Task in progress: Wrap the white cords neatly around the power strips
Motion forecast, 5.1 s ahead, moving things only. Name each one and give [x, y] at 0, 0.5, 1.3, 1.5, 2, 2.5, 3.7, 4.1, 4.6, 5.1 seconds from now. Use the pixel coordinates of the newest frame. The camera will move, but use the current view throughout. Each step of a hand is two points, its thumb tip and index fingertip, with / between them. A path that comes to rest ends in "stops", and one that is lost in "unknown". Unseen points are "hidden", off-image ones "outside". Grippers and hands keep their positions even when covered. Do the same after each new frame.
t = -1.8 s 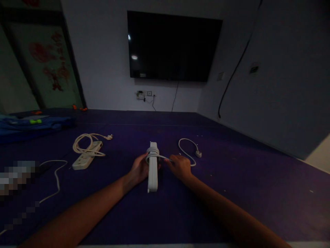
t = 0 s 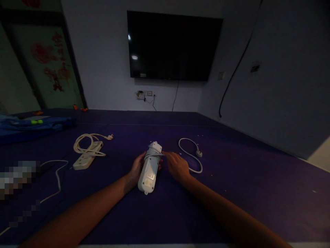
white power strip with blue sockets and cord: [150, 167] [147, 168] [154, 167] [155, 167] [157, 170] [157, 168] [149, 170] [153, 169] [154, 168] [157, 168]
right hand: [168, 160]/[161, 154] [169, 156]/[165, 154] [167, 159]/[160, 151] [168, 159]/[159, 153] [163, 160]/[165, 160] [165, 157]/[168, 162] [171, 160]/[160, 155] [167, 157]/[164, 154] [167, 155]/[169, 156] [167, 156]/[165, 153]

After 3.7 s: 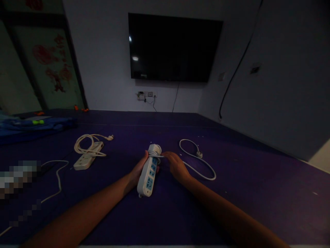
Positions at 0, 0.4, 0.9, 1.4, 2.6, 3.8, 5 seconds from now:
white power strip with blue sockets and cord: [150, 171] [153, 170] [154, 169] [157, 169] [150, 170] [150, 167] [156, 170]
left hand: [148, 152]/[159, 160] [146, 150]/[155, 154] [150, 155]/[156, 156] stops
right hand: [171, 161]/[160, 155] [168, 158]/[165, 155] [167, 156]/[169, 157] [167, 157]/[165, 154] [161, 165]/[159, 158] [168, 157]/[166, 157] [177, 150]/[175, 150]

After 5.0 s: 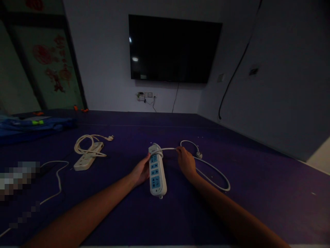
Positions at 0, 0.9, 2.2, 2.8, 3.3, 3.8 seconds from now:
right hand: [177, 151]/[176, 151] [164, 163]/[159, 160] [167, 160]/[166, 160] [170, 163]/[171, 164] [170, 163]/[167, 158] [164, 162]/[161, 161]

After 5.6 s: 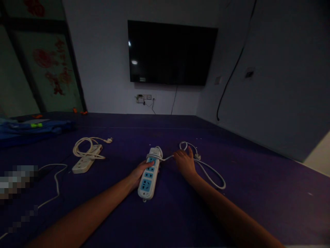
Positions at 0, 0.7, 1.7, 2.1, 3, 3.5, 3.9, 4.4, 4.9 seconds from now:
left hand: [155, 163]/[156, 163] [150, 162]/[152, 160] [148, 156]/[153, 160] [150, 157]/[154, 164] unknown
right hand: [176, 157]/[172, 157] [158, 171]/[158, 169] [165, 164]/[167, 164] [167, 164]/[169, 165] [164, 164]/[160, 160] [165, 164]/[161, 157] [165, 163]/[162, 158] [169, 160]/[167, 157] [176, 157]/[174, 156]

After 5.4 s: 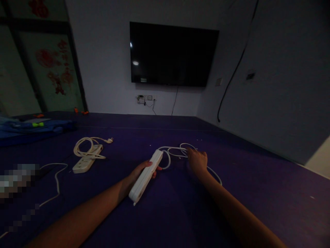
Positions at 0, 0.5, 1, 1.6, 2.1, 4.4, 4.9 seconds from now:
white power strip with blue sockets and cord: [146, 176] [141, 170] [131, 158] [119, 146] [121, 117] [154, 146] [152, 148]
left hand: [152, 163]/[160, 165] [144, 155]/[153, 160] [133, 147]/[136, 148] [117, 135]/[118, 135] [126, 104]/[122, 103] unknown
right hand: [189, 152]/[187, 150] [214, 150]/[214, 152] [214, 147]/[214, 144] [218, 145]/[219, 142] [206, 135]/[203, 141] [158, 133]/[163, 147] [166, 118]/[163, 130]

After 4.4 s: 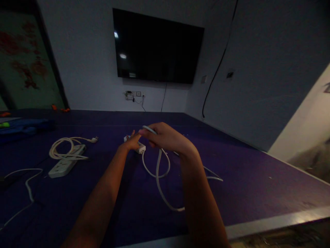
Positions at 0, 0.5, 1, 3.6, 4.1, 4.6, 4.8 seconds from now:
right hand: [138, 131]/[145, 145] [148, 116]/[147, 128] [150, 148]/[147, 147] [173, 140]/[174, 141] [149, 123]/[149, 124] [129, 162]/[125, 159] [127, 161]/[123, 157]

